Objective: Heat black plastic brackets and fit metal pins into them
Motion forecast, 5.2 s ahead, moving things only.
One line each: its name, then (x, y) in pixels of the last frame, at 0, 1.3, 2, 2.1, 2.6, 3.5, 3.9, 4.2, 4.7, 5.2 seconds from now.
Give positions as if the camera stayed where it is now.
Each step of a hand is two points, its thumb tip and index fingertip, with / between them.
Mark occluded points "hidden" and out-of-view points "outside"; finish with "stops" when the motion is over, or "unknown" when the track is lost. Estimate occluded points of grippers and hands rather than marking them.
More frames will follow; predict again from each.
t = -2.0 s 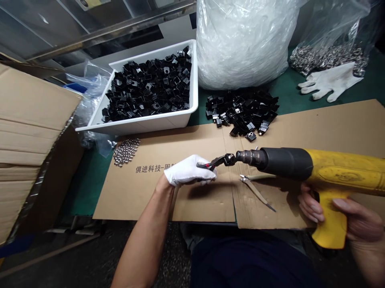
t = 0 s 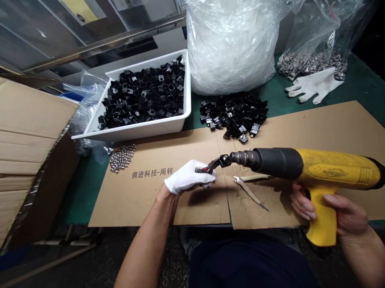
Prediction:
yellow heat gun: (313, 168) (322, 168) (320, 168) (319, 168) (319, 168) (340, 168) (336, 168) stops
red and black handled pliers: (212, 166) (219, 171) (219, 173) (219, 173) (221, 171) (216, 170) (217, 170) stops
left hand: (216, 180)/(215, 183) (221, 172)/(217, 178) (222, 173)/(218, 180) (222, 173)/(218, 180) (223, 172)/(217, 177) (221, 160)/(221, 165) stops
right hand: (328, 196)/(297, 189) (329, 197)/(299, 189) (332, 196)/(301, 190) (331, 196)/(300, 189) (331, 197)/(301, 190) (335, 199)/(305, 194) stops

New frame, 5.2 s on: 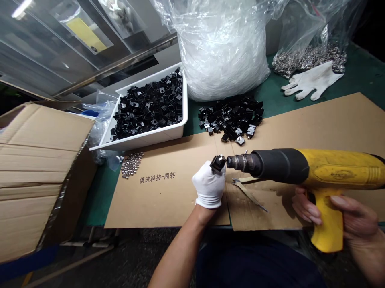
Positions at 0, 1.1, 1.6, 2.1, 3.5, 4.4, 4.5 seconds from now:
yellow heat gun: (318, 168) (328, 170) outside hidden outside hidden hidden
red and black handled pliers: (217, 172) hidden hidden (208, 147) (200, 192) (195, 212) (195, 214)
black plastic bracket: (218, 163) (220, 160) (213, 147) (207, 133) (201, 173) (201, 196) (201, 196)
small metal pin: hidden hidden hidden hidden (198, 169) (200, 193) (202, 193)
right hand: (335, 198)/(302, 194) (332, 200)/(304, 199) outside unknown

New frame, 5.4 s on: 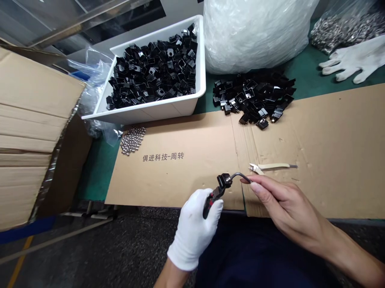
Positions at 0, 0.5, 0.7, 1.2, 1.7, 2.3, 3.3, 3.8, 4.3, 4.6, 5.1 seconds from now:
red and black handled pliers: (215, 197) (217, 199) (219, 202) (226, 208) (227, 210) (229, 212) (233, 215) (234, 215) (231, 216) (231, 214) (235, 216)
black plastic bracket: (224, 181) (227, 184) (230, 188) (233, 194) (233, 198) (233, 197) (237, 198) (238, 201) (236, 202) (235, 199) (237, 195)
metal hex key: (244, 177) (245, 183) (247, 186) (247, 191) (246, 196) (245, 198) (251, 200) (251, 200) (245, 197) (245, 197) (248, 195)
small metal pin: (228, 179) (230, 182) (233, 185) (235, 191) (235, 194) (236, 196) (241, 197) (242, 199) (238, 199) (237, 195) (240, 191)
left hand: (218, 202)/(216, 198) (220, 204)/(220, 206) (223, 208)/(223, 216) (229, 213)/(230, 230) (229, 215)/(234, 227) (231, 216)/(234, 230) (234, 218)/(238, 226) (235, 220)/(235, 225) (231, 219)/(230, 226) (232, 221)/(235, 220) (242, 223)/(236, 217)
right hand: (254, 189)/(241, 179) (256, 193)/(244, 195) (256, 193)/(249, 207) (253, 194)/(250, 209) (251, 201)/(248, 214) (249, 208)/(244, 218) (255, 209)/(250, 221) (256, 206)/(257, 222) (248, 201)/(262, 217) (249, 199)/(254, 218) (250, 199)/(253, 215)

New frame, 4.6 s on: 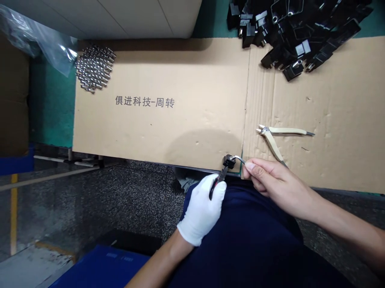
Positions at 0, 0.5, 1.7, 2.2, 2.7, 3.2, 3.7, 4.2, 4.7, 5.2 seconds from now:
red and black handled pliers: (221, 175) (225, 177) (221, 178) (223, 173) (226, 174) (226, 175) (219, 169) (217, 202) (220, 217) (220, 205)
black plastic bracket: (229, 162) (231, 158) (228, 162) (228, 160) (231, 161) (231, 163) (226, 160) (230, 187) (228, 200) (228, 188)
metal hex key: (242, 161) (246, 160) (244, 160) (242, 151) (240, 148) (236, 148) (235, 146) (246, 172) (247, 188) (239, 185)
small metal pin: (232, 158) (236, 155) (232, 158) (231, 154) (232, 154) (231, 153) (227, 153) (233, 179) (232, 193) (226, 186)
left hand: (221, 182)/(224, 181) (232, 185)/(226, 179) (227, 183)/(224, 177) (226, 178)/(226, 188) (229, 177)/(229, 187) (229, 174)/(230, 184) (222, 172)/(223, 194) (217, 195)/(220, 238) (218, 210)/(228, 255) (217, 204)/(234, 244)
right hand: (249, 163)/(248, 182) (249, 164)/(248, 179) (250, 169)/(251, 180) (249, 158)/(256, 166) (243, 152)/(253, 161) (238, 148)/(254, 165) (238, 149)/(252, 169) (254, 176)/(271, 202) (252, 192)/(267, 220) (243, 192)/(250, 223)

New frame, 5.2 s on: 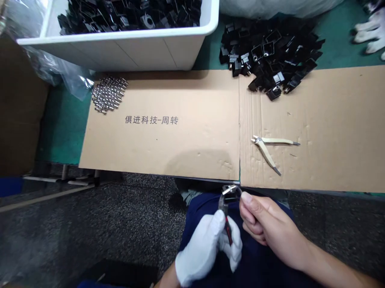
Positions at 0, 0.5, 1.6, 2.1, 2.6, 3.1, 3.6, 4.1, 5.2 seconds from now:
red and black handled pliers: (224, 211) (219, 198) (76, 55) (147, 48) (201, 147) (202, 152) (199, 156) (209, 139) (222, 129)
black plastic bracket: (230, 194) (224, 181) (73, 28) hidden hidden hidden hidden hidden hidden
metal hex key: (240, 190) (245, 185) hidden hidden (234, 149) (229, 147) (227, 145) (265, 145) (276, 150)
small metal pin: (228, 190) (234, 184) hidden hidden (225, 145) (225, 142) (225, 133) stops
left hand: (221, 209)/(240, 249) (219, 201)/(236, 225) (77, 60)/(117, 102) (148, 73)/(145, 72) (191, 157)/(192, 152) (191, 163)/(190, 154) (192, 166)/(187, 160) (207, 148)/(194, 143) (227, 139)/(202, 138)
right hand: (244, 195)/(252, 225) (249, 189)/(254, 214) unknown

